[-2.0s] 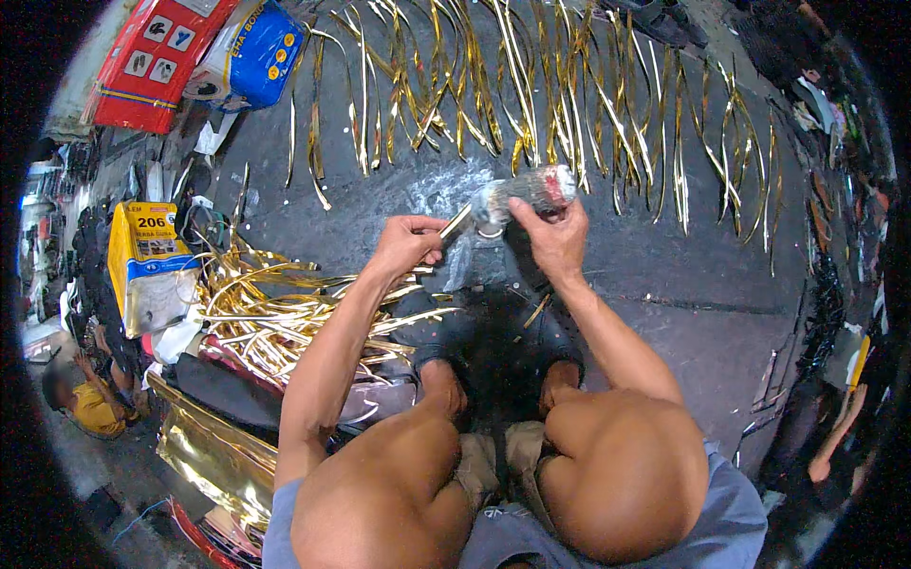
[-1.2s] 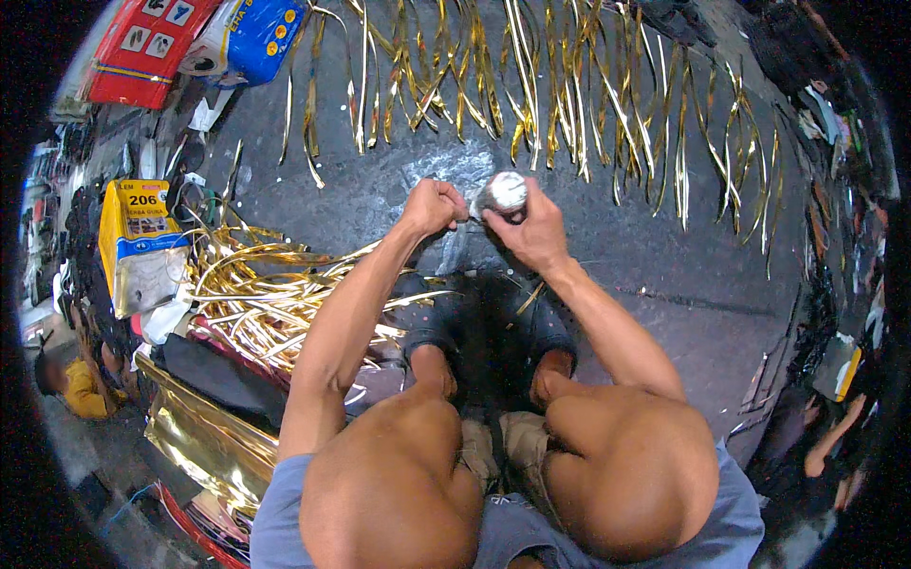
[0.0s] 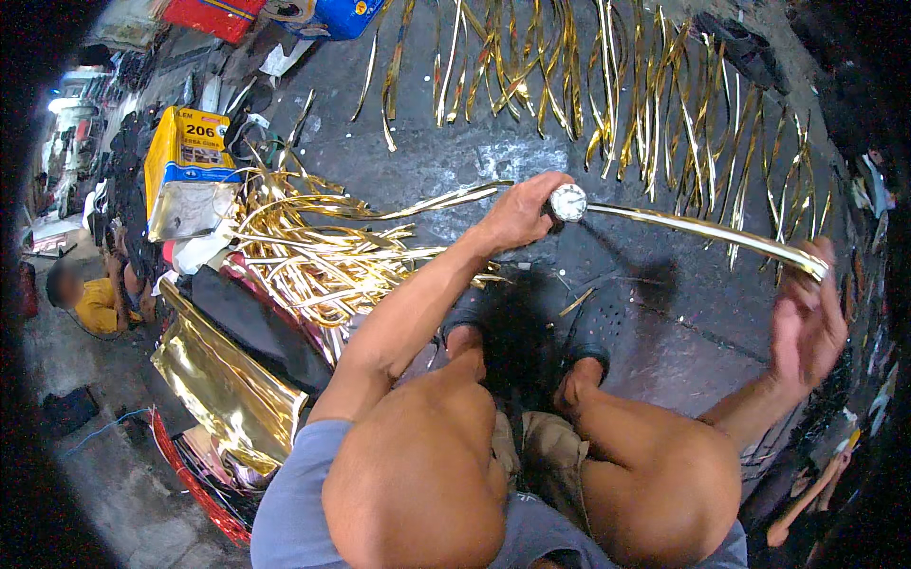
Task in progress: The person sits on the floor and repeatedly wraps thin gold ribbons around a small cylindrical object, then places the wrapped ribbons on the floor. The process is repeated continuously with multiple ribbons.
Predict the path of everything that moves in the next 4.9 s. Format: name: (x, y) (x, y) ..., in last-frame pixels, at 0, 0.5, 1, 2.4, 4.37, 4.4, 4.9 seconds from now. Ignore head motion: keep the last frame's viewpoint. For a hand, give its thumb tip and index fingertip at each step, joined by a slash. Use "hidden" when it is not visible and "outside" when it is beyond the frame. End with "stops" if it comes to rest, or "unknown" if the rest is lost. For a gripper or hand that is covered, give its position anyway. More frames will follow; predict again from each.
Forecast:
small glue-crusted cylindrical bottle: (565, 203) (560, 203) (560, 203) (630, 194) (557, 204) stops
thin gold ribbon: (626, 212) (827, 103) (791, 117) hidden hidden hidden hidden
thin gold ribbon: hidden (394, 214) (390, 219) (411, 212) (760, 87) (766, 81) (723, 156)
left hand: (549, 214)/(569, 184) (474, 189)/(470, 171) (449, 177)/(440, 179) (512, 212)/(524, 202) (487, 210)/(492, 182) (481, 209)/(485, 184) (476, 193)/(472, 190)

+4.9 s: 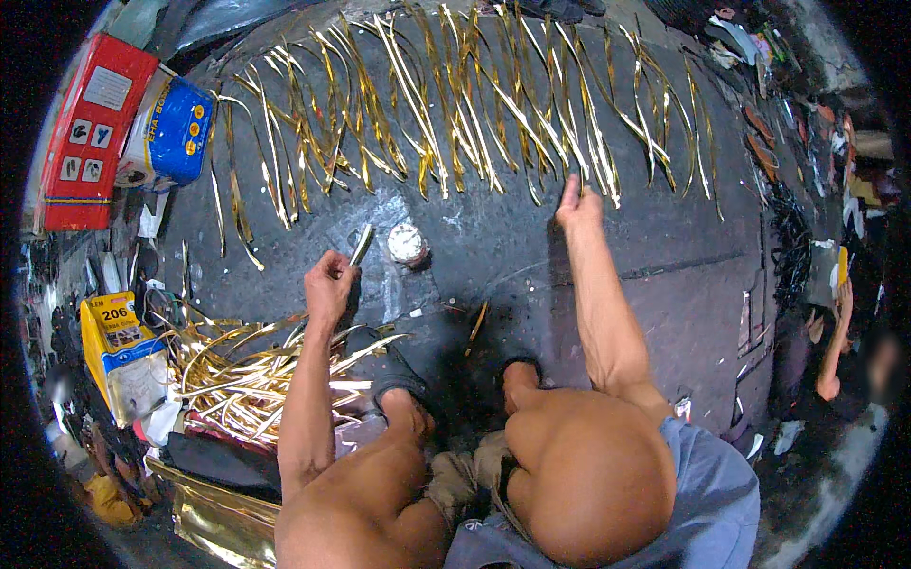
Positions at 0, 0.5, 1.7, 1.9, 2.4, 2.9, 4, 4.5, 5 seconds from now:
small glue-crusted cylindrical bottle: (407, 245) (433, 219) (410, 240) (409, 244) (410, 247) (414, 249) (414, 249) (461, 203) (455, 225)
thin gold ribbon: (296, 321) (303, 324) (312, 304) (319, 300) (427, 239) outside hidden hidden hidden
thin gold ribbon: hidden hidden hidden hidden hidden hidden (215, 322) (309, 318) (311, 303)
left hand: (350, 269)/(346, 267) (371, 262)/(376, 246) (424, 263)/(409, 221) (420, 258)/(408, 225) (414, 255)/(407, 226) (364, 271)/(353, 234) (277, 300)/(272, 301) (399, 268)/(392, 240) (387, 288)/(395, 270)
right hand: (588, 185)/(578, 179) (420, 242)/(433, 212) (422, 260)/(422, 220) (443, 242)/(446, 217) (500, 205)/(513, 194) (702, 6)/outside (429, 275)/(433, 227) (444, 211)/(475, 187) (444, 234)/(477, 206)

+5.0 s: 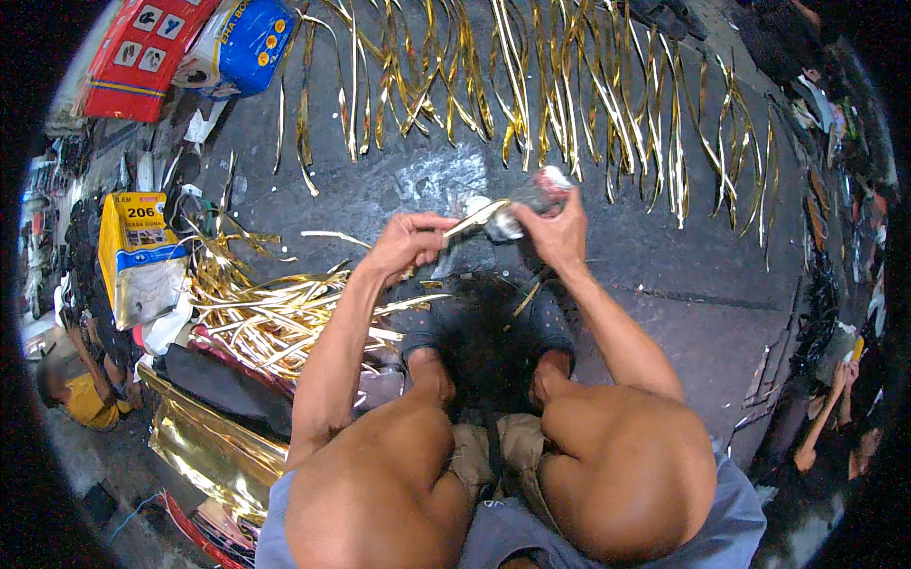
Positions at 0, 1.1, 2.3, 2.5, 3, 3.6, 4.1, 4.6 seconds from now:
small glue-crusted cylindrical bottle: (531, 199) (483, 203) (468, 201) (468, 201) (468, 201) (517, 179) (543, 191) (483, 200)
thin gold ribbon: (359, 242) (374, 231) (623, 37) (668, 14) (527, 87) hidden hidden hidden
thin gold ribbon: hidden hidden hidden (218, 241) (222, 191) (317, 246) (340, 251) (353, 236)
left hand: (444, 244)/(454, 228) (478, 220)/(480, 183) (312, 160)/(296, 146) (249, 196)/(238, 186) (270, 194)/(265, 176) (424, 227)/(433, 212) (435, 231)/(443, 218) (456, 215)/(454, 197)
right hand: (516, 205)/(553, 187) (497, 206)/(504, 192) unknown

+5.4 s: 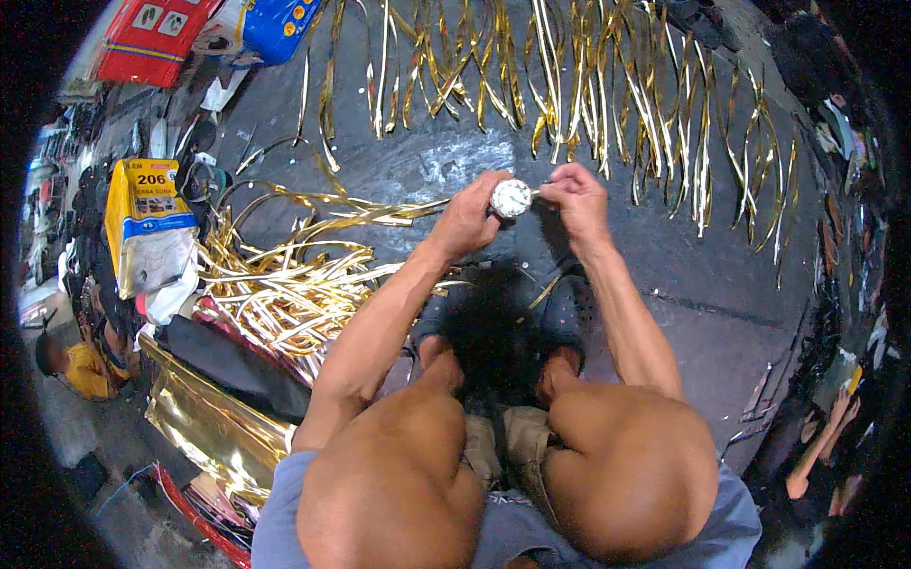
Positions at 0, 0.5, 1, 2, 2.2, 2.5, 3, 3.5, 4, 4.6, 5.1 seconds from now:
small glue-crusted cylindrical bottle: (510, 199) (507, 198) (506, 197) (512, 193) (539, 160) (543, 174) (508, 186) (509, 193) (505, 199) stops
thin gold ribbon: (406, 211) (607, 191) hidden hidden hidden hidden hidden hidden hidden hidden hidden
thin gold ribbon: hidden hidden (323, 197) (338, 203) (346, 203) (359, 200) (362, 202) (384, 205) (554, 189) (620, 125) (654, 92)
left hand: (497, 211)/(507, 176) (493, 212)/(507, 175) (429, 210)/(426, 187) (446, 195)/(446, 185) (454, 205)/(461, 188) (465, 219)/(476, 203) (470, 202)/(470, 191) (505, 210)/(510, 176) (491, 212)/(505, 178) (450, 198)/(444, 156) (382, 206)/(387, 191)
right hand: (541, 189)/(551, 177) (854, 230)/(849, 173) unknown

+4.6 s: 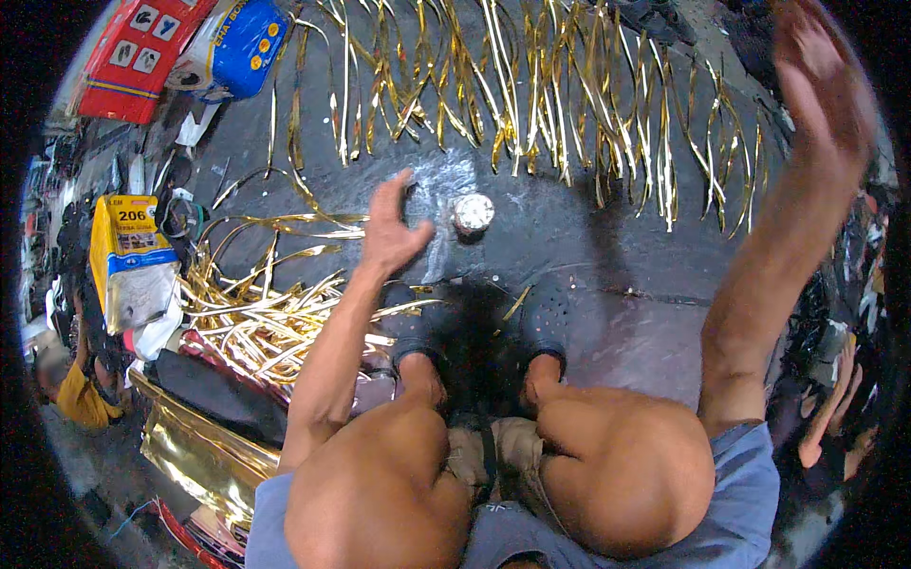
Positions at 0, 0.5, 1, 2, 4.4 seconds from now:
small glue-crusted cylindrical bottle: (471, 215) (471, 215) (471, 215) (513, 189) (491, 206)
thin gold ribbon: (583, 133) (617, 97) hidden hidden hidden
thin gold ribbon: (278, 220) (285, 218) (322, 237) (333, 241) (522, 57)
left hand: (423, 218)/(415, 177) (359, 229)/(363, 214) (424, 220)/(427, 211) (446, 220)/(448, 213) (434, 232)/(426, 232)

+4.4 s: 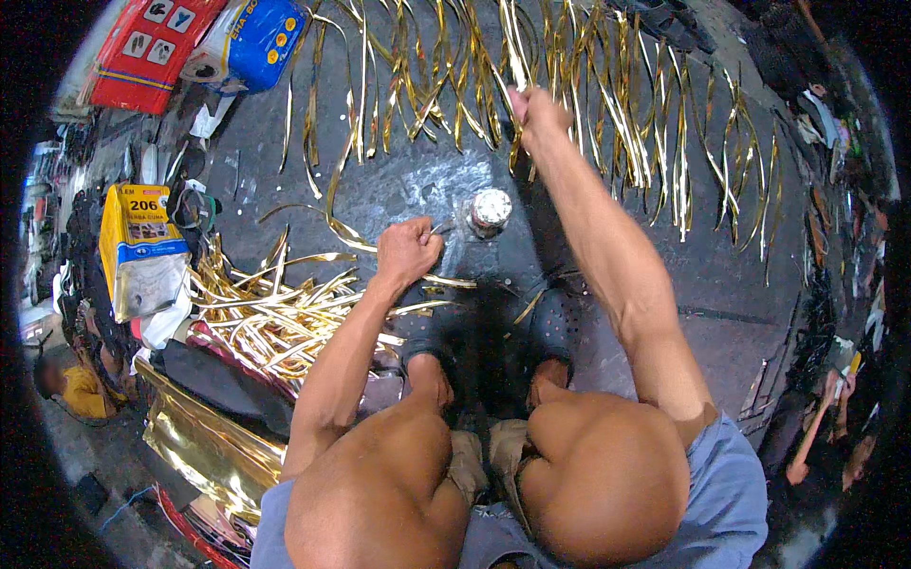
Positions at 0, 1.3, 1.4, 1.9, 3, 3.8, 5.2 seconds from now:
small glue-crusted cylindrical bottle: (488, 212) (504, 198) (497, 203) (505, 190) (475, 216) (464, 221) (487, 196)
thin gold ribbon: (330, 206) (352, 255) (355, 254) (327, 257) (367, 230) (651, 58) hidden
thin gold ribbon: hidden hidden hidden hidden hidden (366, 298) (334, 238)
left hand: (431, 239)/(423, 240) (441, 244)/(453, 233) (439, 259)/(455, 240) (427, 232)/(428, 227) (464, 232)/(469, 197) (446, 283)/(439, 253) (436, 245)/(452, 220)
right hand: (525, 91)/(522, 94) (495, 208)/(521, 189) (480, 214)/(514, 194) (498, 203)/(529, 181) (508, 214)/(515, 205) (796, 19)/(794, 12) (476, 203)/(503, 179)

